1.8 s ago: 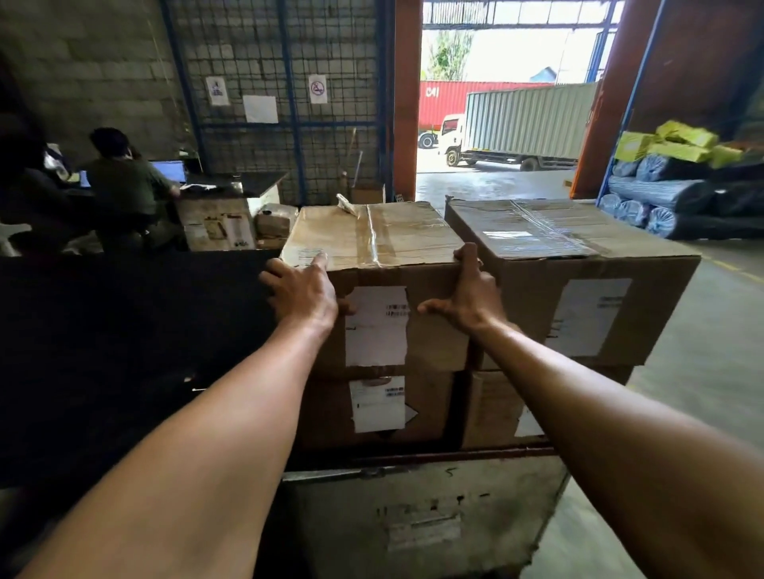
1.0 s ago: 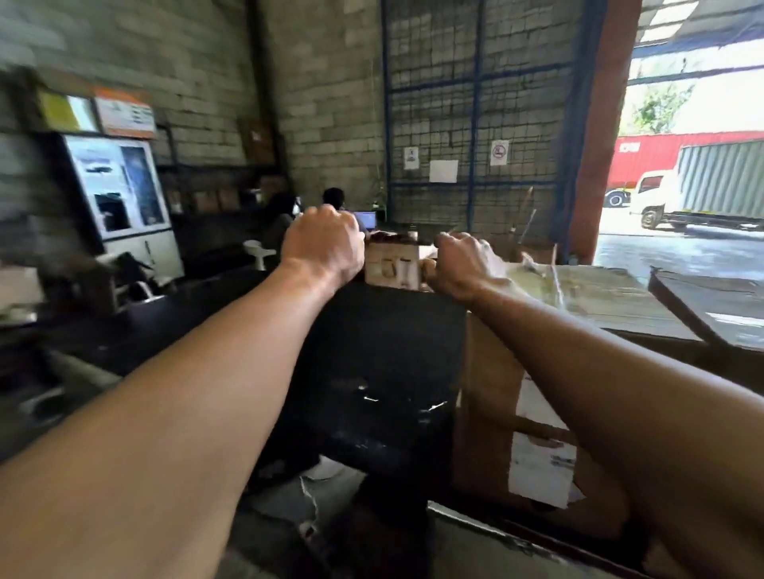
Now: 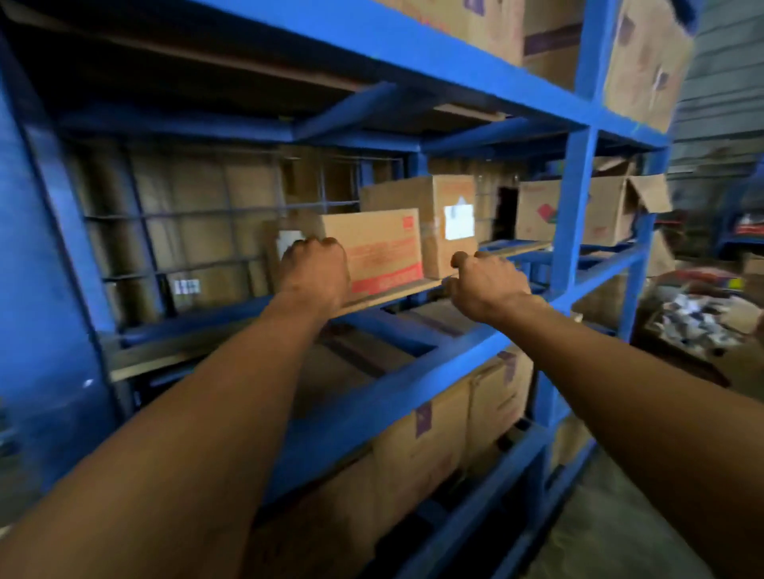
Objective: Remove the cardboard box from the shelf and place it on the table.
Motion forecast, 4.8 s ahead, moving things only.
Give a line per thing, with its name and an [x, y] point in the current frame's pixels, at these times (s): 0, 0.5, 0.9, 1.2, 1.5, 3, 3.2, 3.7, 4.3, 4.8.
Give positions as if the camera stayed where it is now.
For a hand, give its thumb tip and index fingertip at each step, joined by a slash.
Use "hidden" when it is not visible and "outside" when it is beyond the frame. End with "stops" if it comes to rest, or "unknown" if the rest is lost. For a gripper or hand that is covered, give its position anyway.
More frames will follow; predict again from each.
cardboard box with red stripe and cross-shaped white label: [356, 253] [356, 253] [356, 253] [348, 254] [350, 255] [368, 259] [364, 257] [364, 255] [380, 252] [436, 255]
left hand: [336, 267]/[327, 258] [286, 264]/[275, 252] [298, 252]/[289, 231] [306, 252]/[303, 211] [311, 247]/[309, 217] [348, 258]/[324, 216] [349, 262]/[322, 222] [348, 272]/[319, 222] [364, 276]/[330, 225] [414, 284]/[390, 214]
right hand: [447, 278]/[458, 263] [345, 263]/[358, 249] [346, 241]/[356, 223] [339, 245]/[344, 205] [332, 247]/[344, 213] [397, 257]/[396, 218] [384, 263]/[392, 214] [375, 259]/[388, 211] [399, 262]/[420, 218] [472, 275]/[513, 219]

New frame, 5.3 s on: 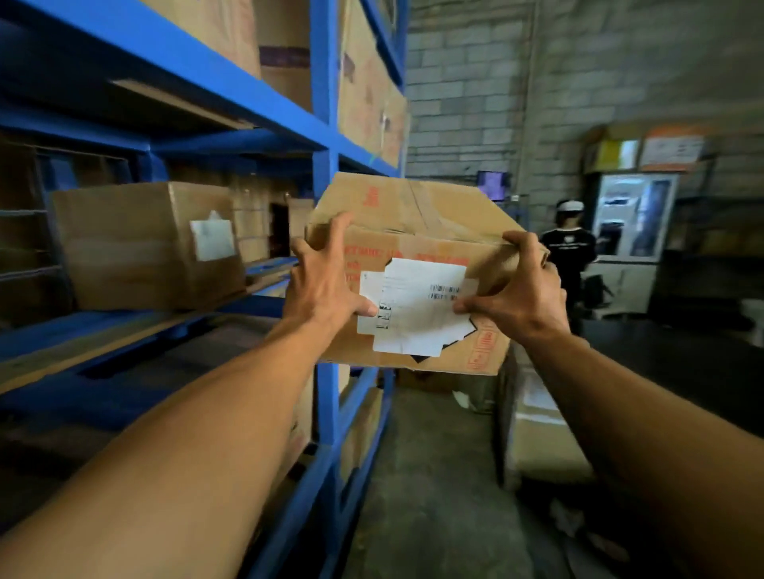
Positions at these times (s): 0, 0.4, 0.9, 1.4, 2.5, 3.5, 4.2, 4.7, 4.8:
cardboard box with red stripe and cross-shaped white label: [412, 277] [670, 288] outside outside [690, 450] [728, 490] [704, 468] hidden hidden
left hand: [380, 308]/[351, 215] [614, 320]/[592, 224] outside outside [674, 479]/[698, 430] [689, 496]/[714, 478] [636, 273]/[630, 263] [443, 238]/[436, 228] [405, 236]/[398, 227]
right hand: [455, 302]/[504, 235] [718, 318]/outside outside outside [740, 544]/outside outside [699, 284]/[747, 298] [502, 239]/[515, 247] [462, 234]/[474, 240]

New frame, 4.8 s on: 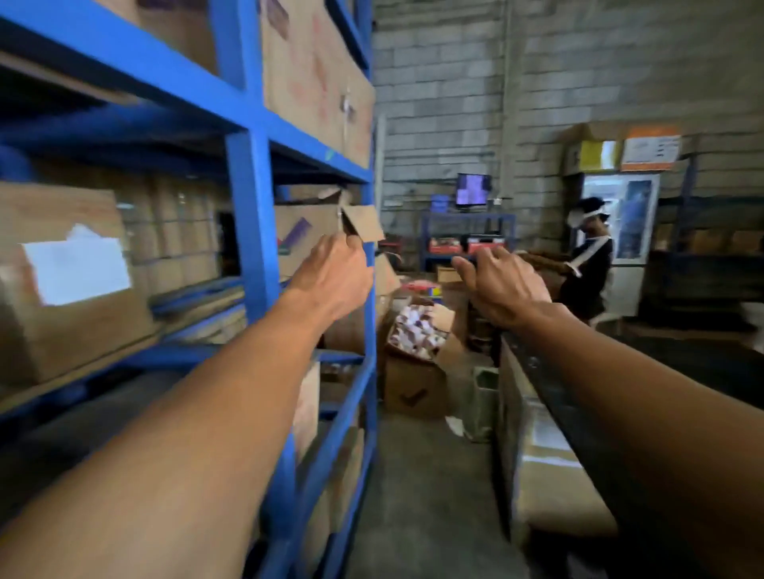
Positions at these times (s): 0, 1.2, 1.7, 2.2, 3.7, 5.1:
cardboard box with red print and white label over a diamond mark: [66, 286] [66, 286] [52, 280] [40, 284] [238, 307] outside
left hand: [367, 263]/[356, 247] [7, 241]/outside [27, 268]/outside [2, 272]/outside [221, 285]/[151, 113] outside
right hand: [458, 257]/[475, 263] [87, 254]/[106, 222] [95, 264]/[87, 186] [59, 261]/[57, 183] [323, 247]/[366, 162] outside

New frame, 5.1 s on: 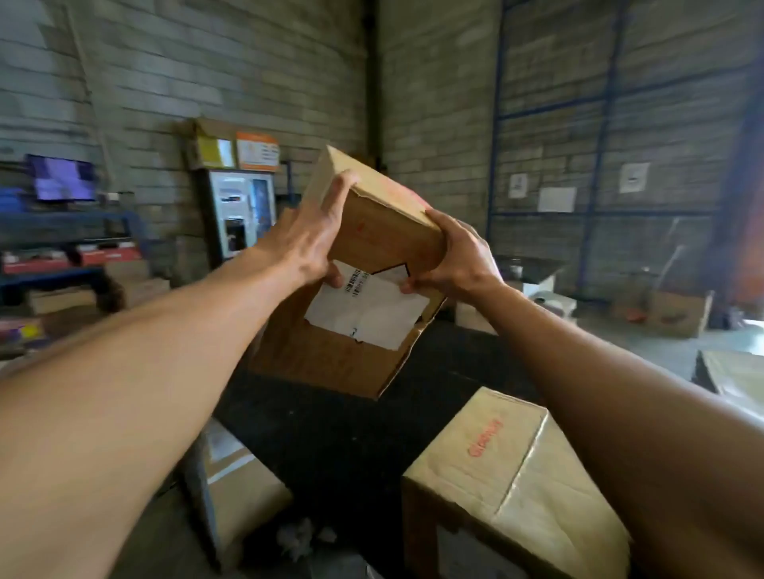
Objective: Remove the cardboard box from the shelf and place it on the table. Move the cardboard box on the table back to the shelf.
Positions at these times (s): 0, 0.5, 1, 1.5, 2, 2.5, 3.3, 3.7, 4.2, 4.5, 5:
cardboard box with red print and white label over a diamond mark: [352, 281] [447, 346] [479, 382] [492, 395] [512, 422] [512, 420] outside stops
left hand: [343, 285]/[355, 182] [418, 337]/[470, 244] [429, 388]/[440, 286] [407, 371]/[423, 313] [436, 360]/[444, 350] [431, 373]/[435, 352] [478, 366]/[488, 314] outside unknown
right hand: [399, 287]/[428, 210] [465, 368]/[547, 311] [521, 423]/[596, 371] [506, 404]/[574, 348] [535, 458]/[605, 405] [534, 457]/[601, 406] [634, 426]/[682, 376] unknown

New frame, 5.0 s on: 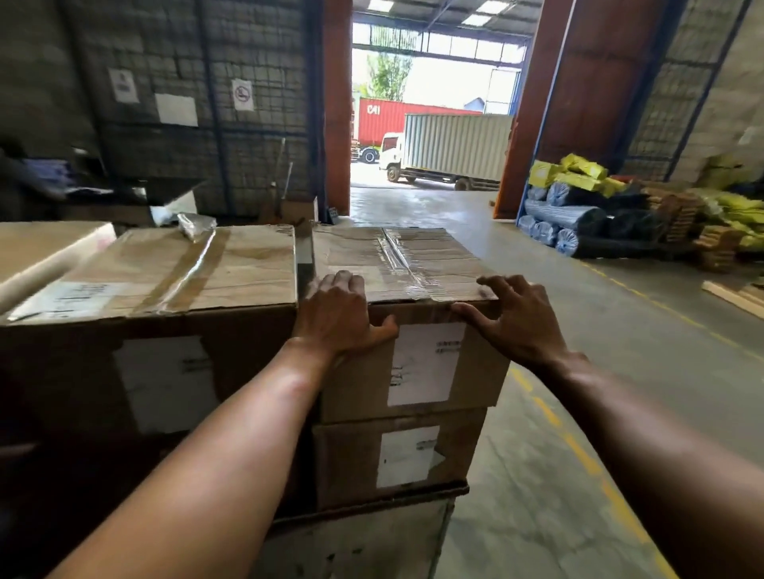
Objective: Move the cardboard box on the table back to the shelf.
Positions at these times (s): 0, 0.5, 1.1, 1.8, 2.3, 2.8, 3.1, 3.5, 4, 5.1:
cardboard box with brown tape and yellow markings: [406, 322] [416, 323] [417, 328] [448, 173] outside hidden hidden hidden hidden hidden
left hand: [400, 315]/[356, 282] [396, 362]/[357, 291] [384, 369]/[365, 290] [365, 201]/[381, 104] outside unknown
right hand: [456, 301]/[477, 284] [453, 353]/[479, 290] [465, 360]/[480, 293] [495, 210]/[531, 131] [163, 89]/outside unknown

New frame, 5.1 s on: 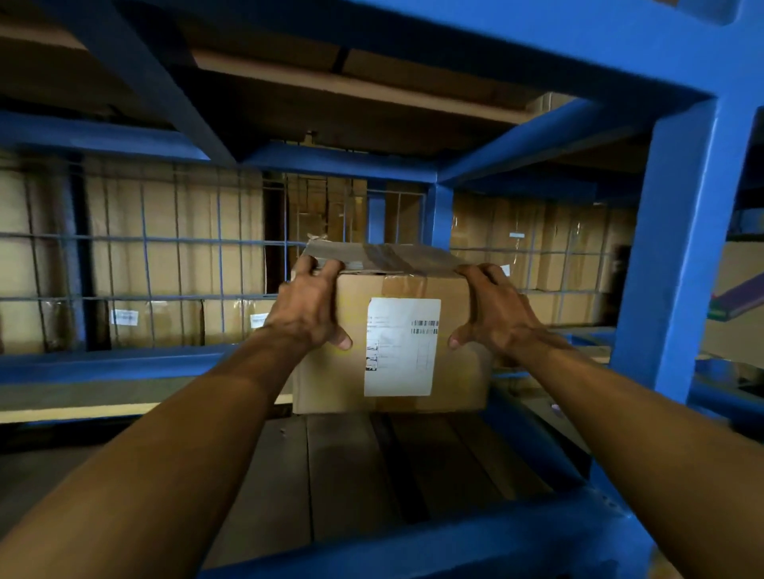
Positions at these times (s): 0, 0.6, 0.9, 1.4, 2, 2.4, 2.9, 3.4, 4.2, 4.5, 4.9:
left hand: [347, 347]/[341, 269] [385, 290]/[367, 261] [379, 291]/[362, 257] [379, 289]/[357, 260] [385, 289]/[365, 261] [396, 287]/[371, 247] [434, 278]/[417, 242] [526, 313]/[511, 326] unknown
right hand: [446, 344]/[457, 268] [442, 305]/[457, 268] [439, 298]/[459, 263] [431, 288]/[447, 262] [435, 288]/[452, 264] [436, 288]/[456, 256] [490, 276]/[504, 257] [690, 353]/[738, 360] unknown

